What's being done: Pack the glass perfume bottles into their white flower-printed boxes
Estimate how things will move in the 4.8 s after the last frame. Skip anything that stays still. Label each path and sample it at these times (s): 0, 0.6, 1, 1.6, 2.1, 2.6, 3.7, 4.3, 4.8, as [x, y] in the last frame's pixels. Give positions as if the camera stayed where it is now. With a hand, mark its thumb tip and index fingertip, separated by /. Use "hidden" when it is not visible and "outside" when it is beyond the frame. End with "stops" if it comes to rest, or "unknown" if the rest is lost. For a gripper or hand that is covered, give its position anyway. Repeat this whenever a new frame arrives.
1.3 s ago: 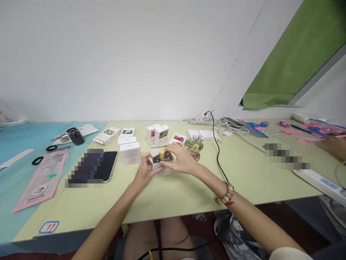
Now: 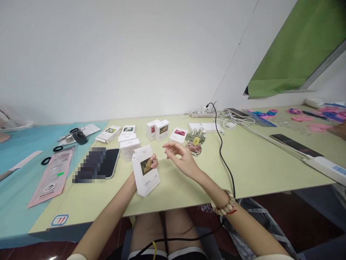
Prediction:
white box with yellow flower print: [145, 170] [161, 157] [161, 158] [157, 150] [157, 148] [159, 148] [158, 151] [158, 150] [156, 153]
left hand: [142, 148]/[151, 162] [156, 154]/[155, 155] [155, 155]/[155, 152] [154, 152]/[154, 150] [158, 154]/[156, 149] [156, 151]/[157, 148] [156, 150]/[156, 146] [154, 151]/[154, 145] [164, 161]/[150, 140]
right hand: [168, 151]/[164, 148] [171, 150]/[165, 145] [167, 155]/[163, 152] [160, 142]/[159, 142] [165, 146]/[160, 143] [162, 144]/[163, 137] [161, 144]/[158, 142] [161, 149]/[158, 148] [162, 143]/[158, 142]

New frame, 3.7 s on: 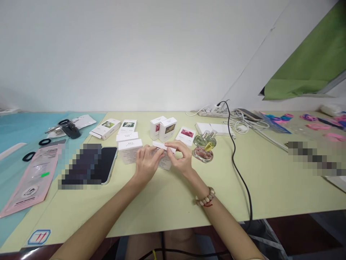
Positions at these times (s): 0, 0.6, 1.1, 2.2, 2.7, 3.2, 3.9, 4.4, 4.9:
white box with yellow flower print: [164, 156] [164, 155] [163, 160] [174, 168] [173, 132] [172, 137] [166, 138] [151, 124] [154, 124]
white box with pink flower print: [157, 127] [157, 127] [157, 127] [157, 127] [157, 127] [157, 127] [157, 135] [141, 121] [143, 117]
white box with yellow flower print: [168, 129] [168, 129] [168, 129] [168, 129] [168, 129] [168, 129] [162, 136] [145, 123] [148, 120]
left hand: [162, 155]/[162, 151] [160, 155]/[161, 149] [171, 169]/[156, 143] [169, 156]/[170, 151] [174, 136]/[173, 124] [176, 137]/[176, 124] [169, 140]/[163, 117] [158, 125]/[148, 109] [134, 152]/[136, 140]
right hand: [170, 150]/[166, 147] [169, 155]/[166, 153] [170, 147]/[165, 145] [182, 139]/[179, 134] [189, 138]/[186, 132] [180, 140]/[183, 131] [167, 147]/[173, 132] [168, 147]/[171, 133] [168, 146]/[168, 136]

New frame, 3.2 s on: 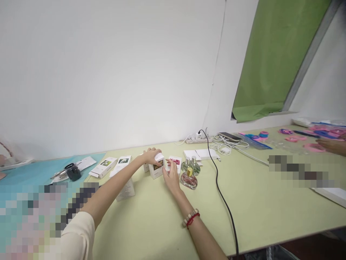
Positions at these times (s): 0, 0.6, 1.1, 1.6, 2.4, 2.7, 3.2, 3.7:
white box with yellow flower print: [157, 167] [153, 168] [141, 158] stops
white box with pink flower print: [146, 165] [146, 167] [133, 156] [133, 153] stops
white box with yellow flower print: [151, 165] [148, 167] [136, 157] stops
white box with yellow-green flower print: [125, 191] [125, 191] [125, 191] [125, 191] [135, 183] [137, 182] [144, 178] [142, 174]
white box with green-white flower print: [121, 173] [121, 173] [121, 173] [122, 173] [119, 189] [121, 188] [126, 195] [138, 193]
left hand: [162, 166]/[162, 154] [157, 170]/[152, 150] [147, 158]/[139, 145] [124, 185]/[126, 174] [133, 191]/[129, 168] [117, 204]/[129, 176] [124, 197]/[126, 174] [136, 191]/[142, 182]
right hand: [165, 168]/[167, 160] [157, 177]/[160, 163] [156, 176]/[158, 164] [155, 176]/[155, 167] [131, 206]/[137, 176] [134, 197]/[138, 177] [148, 181]/[148, 168] [148, 177]/[148, 168]

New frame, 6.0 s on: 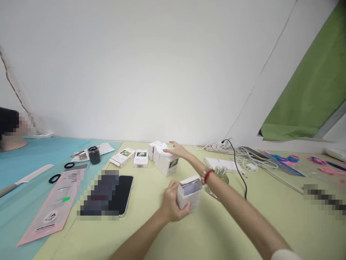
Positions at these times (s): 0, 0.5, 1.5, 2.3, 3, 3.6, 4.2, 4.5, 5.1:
pink glass perfume bottle: [212, 192] [212, 192] [212, 192] [201, 184] [194, 189] [184, 167] [181, 174] stops
white box with red flower print: [190, 194] [195, 202] [184, 185] [175, 182] [175, 181] [176, 181] [179, 188] stops
left hand: [188, 205]/[186, 191] [196, 213]/[190, 201] [182, 191]/[179, 178] [174, 186]/[168, 175] [173, 182]/[168, 168] [172, 181]/[168, 169] [175, 185]/[171, 172] [174, 185]/[171, 172] [175, 185]/[175, 172]
right hand: [166, 152]/[171, 143] [153, 151]/[159, 146] [208, 159]/[212, 152] [202, 184]/[203, 170] [195, 184]/[193, 169] [189, 167]/[195, 152] [181, 175]/[184, 162] [179, 177]/[183, 165] [179, 178]/[181, 165]

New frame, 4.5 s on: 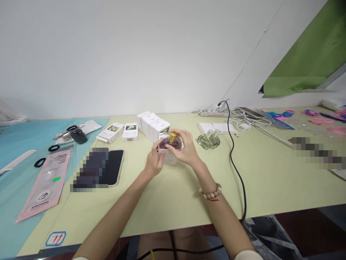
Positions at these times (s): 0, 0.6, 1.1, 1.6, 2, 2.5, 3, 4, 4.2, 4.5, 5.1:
white box with red flower print: [168, 154] [169, 153] [170, 153] [171, 151] [172, 151] [168, 148] [168, 149] [168, 151] [168, 150] [169, 151] [166, 145]
left hand: [164, 153]/[160, 141] [164, 153]/[163, 140] [165, 153]/[167, 144] [172, 156]/[171, 149] [171, 157]/[166, 147] [165, 152]/[166, 143] [163, 150]/[168, 144] [165, 151]/[164, 145] [164, 150]/[164, 145] [175, 159]/[164, 141] [167, 156]/[159, 147]
right hand: [168, 145]/[171, 132] [167, 146]/[169, 133] [170, 143]/[169, 139] [174, 144]/[175, 149] [180, 141]/[178, 142] [184, 139]/[179, 140] [177, 137]/[174, 136] [170, 147]/[170, 148] [171, 145]/[170, 149] [171, 146]/[168, 136] [170, 156]/[167, 144]

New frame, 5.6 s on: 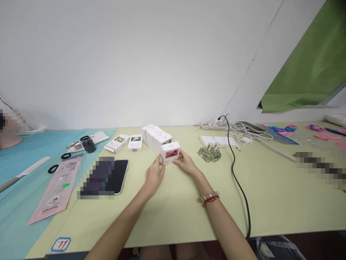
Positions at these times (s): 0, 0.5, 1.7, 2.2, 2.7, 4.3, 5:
white box with white gardenia print: [135, 142] [135, 142] [135, 142] [137, 142] [141, 151] [202, 185] [198, 180]
flat plain white box: [208, 140] [208, 140] [208, 140] [208, 140] [208, 140] [208, 140] [196, 142]
flat plain white box: [222, 141] [222, 141] [222, 141] [222, 141] [222, 141] [222, 141] [212, 138]
left hand: [163, 166]/[161, 155] [167, 166]/[166, 156] [150, 158]/[145, 148] [148, 151]/[144, 145] [149, 157]/[144, 148] [191, 202]/[200, 184] [188, 197]/[195, 179]
right hand: [174, 161]/[174, 153] [175, 157]/[176, 151] [166, 161]/[178, 144] [165, 161]/[176, 147] [193, 148]/[198, 141] [219, 147]/[223, 143] [215, 148]/[214, 142]

